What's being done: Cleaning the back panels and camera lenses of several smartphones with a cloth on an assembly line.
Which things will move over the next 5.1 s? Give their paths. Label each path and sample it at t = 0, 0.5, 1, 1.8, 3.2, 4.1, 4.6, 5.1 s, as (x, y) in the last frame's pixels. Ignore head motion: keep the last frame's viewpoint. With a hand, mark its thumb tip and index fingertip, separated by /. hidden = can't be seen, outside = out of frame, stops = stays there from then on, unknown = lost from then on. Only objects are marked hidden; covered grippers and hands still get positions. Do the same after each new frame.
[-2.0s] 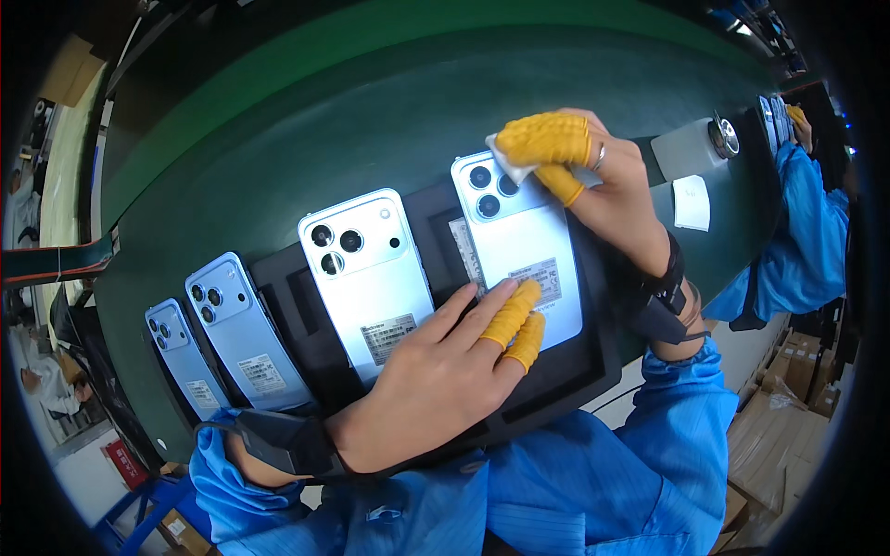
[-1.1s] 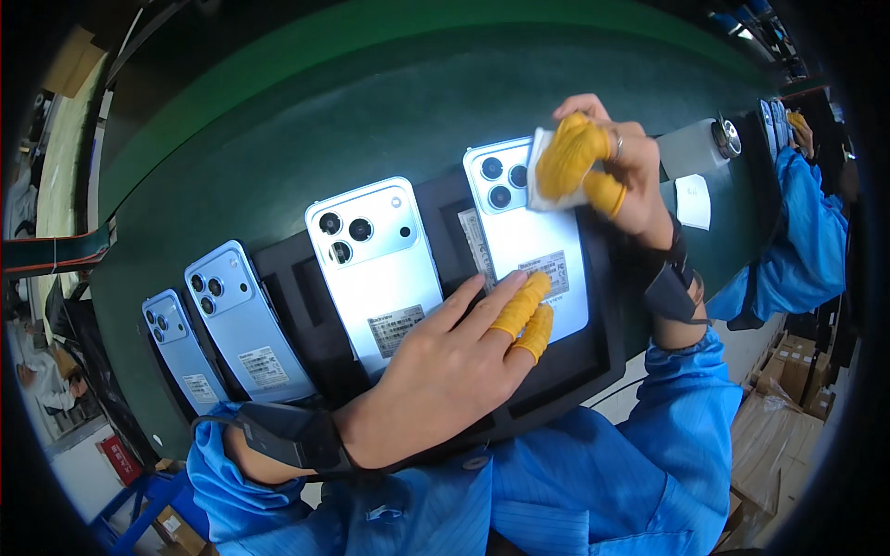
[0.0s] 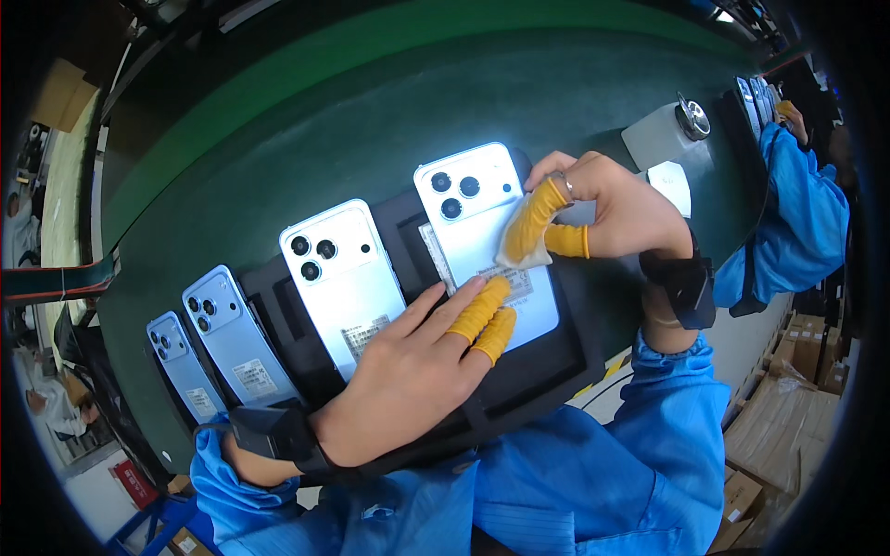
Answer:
white cleaning cloth: (520, 242) (489, 143) (376, 157) (352, 219) (424, 176) (465, 196) (467, 205) (433, 194)
left hand: (465, 352)/(477, 330) (484, 425)/(500, 387) (526, 415)/(530, 375) (445, 399)/(445, 375) (442, 384)/(451, 358) (443, 389)/(448, 365) (445, 385)/(443, 366) (444, 387)/(442, 369)
right hand: (541, 218)/(520, 212) (528, 127)/(488, 101) (402, 155)/(372, 137) (414, 238)/(413, 228) (472, 190)/(446, 178) (497, 209)/(478, 191) (500, 207)/(496, 198) (461, 195)/(437, 182)

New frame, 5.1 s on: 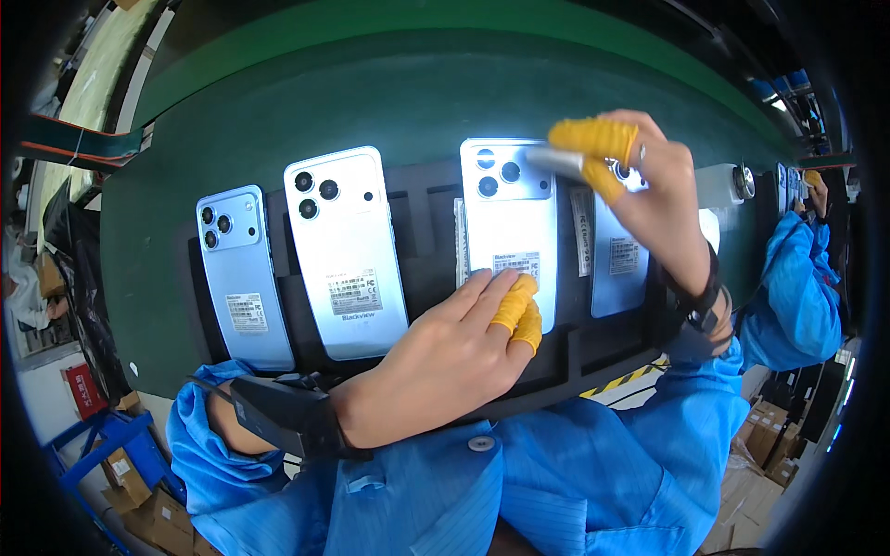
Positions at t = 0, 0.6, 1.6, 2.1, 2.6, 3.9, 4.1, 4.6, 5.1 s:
white cleaning cloth: (555, 161) (543, 165) (517, 223) (458, 157) (368, 221) (319, 161) (364, 208) (335, 194) (329, 199)
left hand: (496, 348)/(499, 330) (495, 343)/(501, 323) (496, 337)/(511, 314) (391, 357)/(398, 318) (404, 353)/(398, 331) (410, 366)/(398, 345) stops
right hand: (577, 171)/(565, 152) (575, 176)/(556, 168) (551, 235)/(547, 223) (499, 157)/(464, 140) (417, 239)/(421, 237) (361, 200)/(358, 195) (408, 227)/(415, 226) (382, 219)/(389, 217) (377, 210)/(381, 212)

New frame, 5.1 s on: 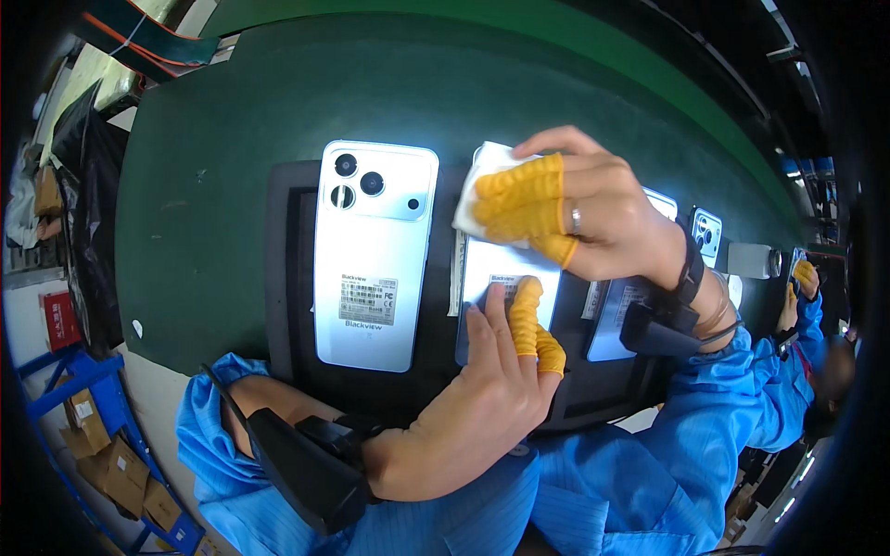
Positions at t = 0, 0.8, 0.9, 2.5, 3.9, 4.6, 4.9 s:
white cleaning cloth: (485, 192) (523, 234) (526, 236) (586, 190) (549, 269) (506, 141) (522, 238)
left hand: (518, 370)/(511, 351) (516, 366)/(517, 340) (515, 365)/(517, 339) (497, 367)/(499, 348) (501, 362)/(512, 343) stops
right hand: (540, 220)/(544, 223) (546, 269)/(529, 248) (551, 268)/(533, 248) (610, 203)/(602, 187) (583, 297)/(580, 283) (544, 176)/(538, 155) (557, 253)/(557, 245)

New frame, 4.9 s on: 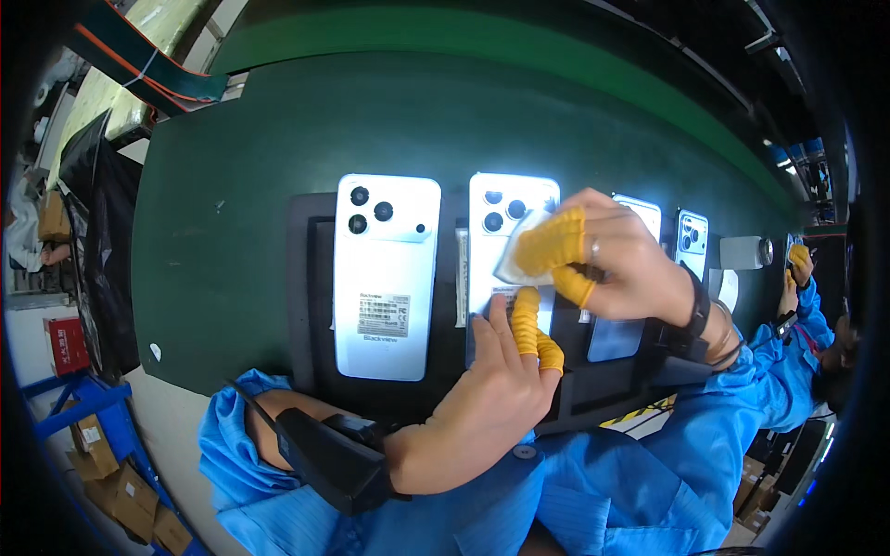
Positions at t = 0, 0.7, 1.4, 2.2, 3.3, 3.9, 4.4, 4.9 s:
white cleaning cloth: (521, 252) (359, 189) (407, 208) (449, 174) (393, 244) (415, 213) (415, 208) (442, 203)
left hand: (516, 368)/(523, 346) (461, 358)/(457, 346) (464, 363)/(461, 339) (454, 362)/(456, 342) (465, 354)/(459, 341) (465, 358)/(462, 339) (465, 353)/(467, 334) (454, 358)/(458, 333)
right hand: (554, 262)/(553, 256) (420, 203)/(399, 184) (450, 240)/(442, 233) (486, 196)/(464, 181) (452, 257)/(461, 263) (460, 222)/(453, 225) (459, 247)/(459, 245) (484, 253)/(468, 246)

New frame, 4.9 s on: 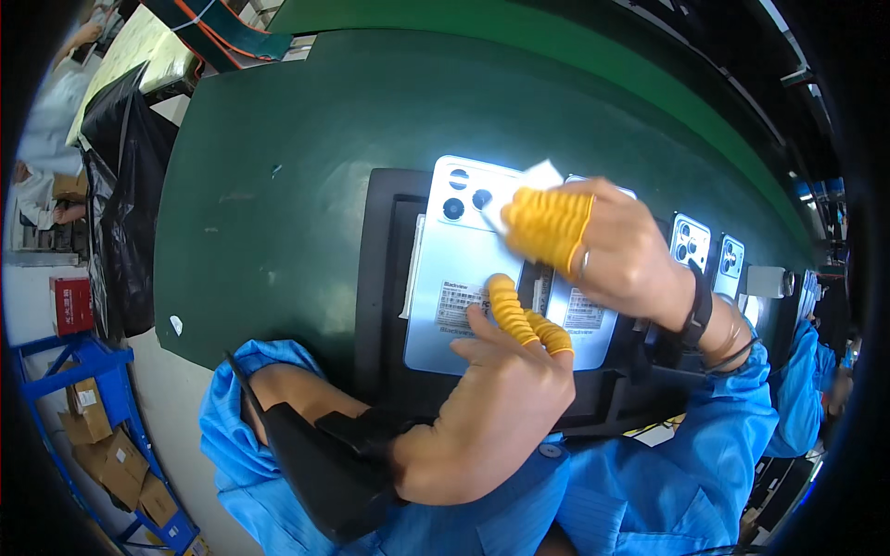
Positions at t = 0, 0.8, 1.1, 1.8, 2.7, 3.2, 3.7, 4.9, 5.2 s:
white cleaning cloth: (519, 200) (628, 278) (614, 241) (577, 151) (465, 247) (492, 187) (503, 209) (520, 216) (444, 172)
left hand: (513, 358)/(520, 333) (586, 265)/(595, 215) (569, 264)/(543, 227) (508, 360)/(512, 326) (506, 366)/(518, 337) (497, 364)/(512, 328) (499, 368)/(512, 333) (506, 357)/(520, 322) (508, 363)/(520, 328)
right hand: (554, 254)/(542, 246) (633, 235)/(615, 161) (630, 250)/(610, 208) (603, 134)/(566, 118) (526, 268)/(534, 268) (541, 222)/(521, 213) (549, 246)/(547, 236) (552, 235)/(539, 236) (495, 216)/(478, 208)

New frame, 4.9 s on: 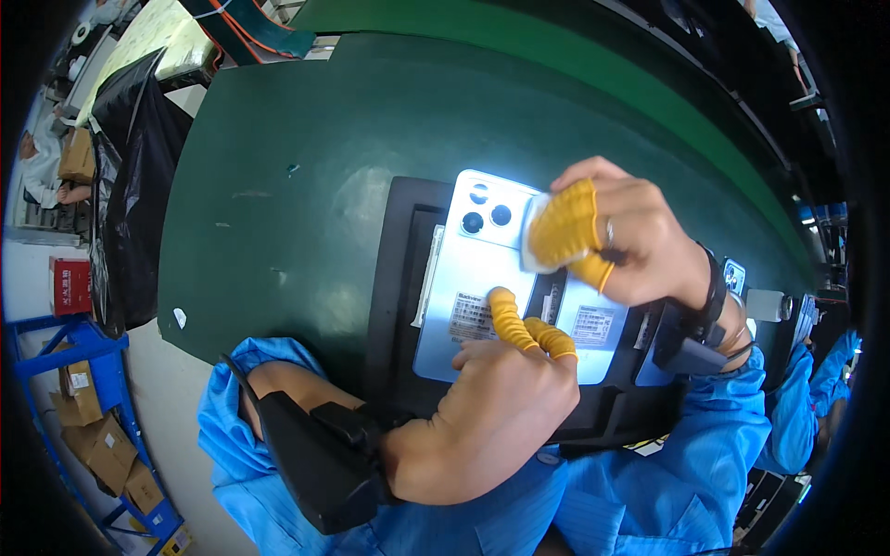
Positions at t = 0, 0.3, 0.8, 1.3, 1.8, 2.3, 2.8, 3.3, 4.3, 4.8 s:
white cleaning cloth: (538, 234) (466, 185) (476, 174) (592, 261) (801, 303) (788, 303) stops
light blue smartphone: (733, 281) (733, 281) (733, 281) (733, 281) (733, 281) (733, 281) (695, 309) (741, 343) stops
light blue smartphone: (669, 327) (669, 327) (669, 327) (669, 327) (669, 327) (669, 327) (645, 298) (693, 326) (688, 315) (700, 316)
left hand: (514, 371)/(530, 338) (516, 377)/(530, 343) (515, 373)/(526, 341) (523, 370)/(517, 336) (494, 346)/(479, 322) (514, 335)/(511, 285) (615, 289)/(624, 198) (651, 317)/(697, 229) (699, 292)/(692, 207) (711, 311)/(704, 218)
right hand: (567, 254)/(555, 254) (513, 232)/(498, 223) (513, 221)/(506, 213) (623, 293)/(616, 280) (797, 314)/(803, 303) (782, 316)/(799, 309) (685, 290)/(711, 236) (717, 329)/(755, 268) (730, 306)/(756, 259) (723, 327)/(755, 261)

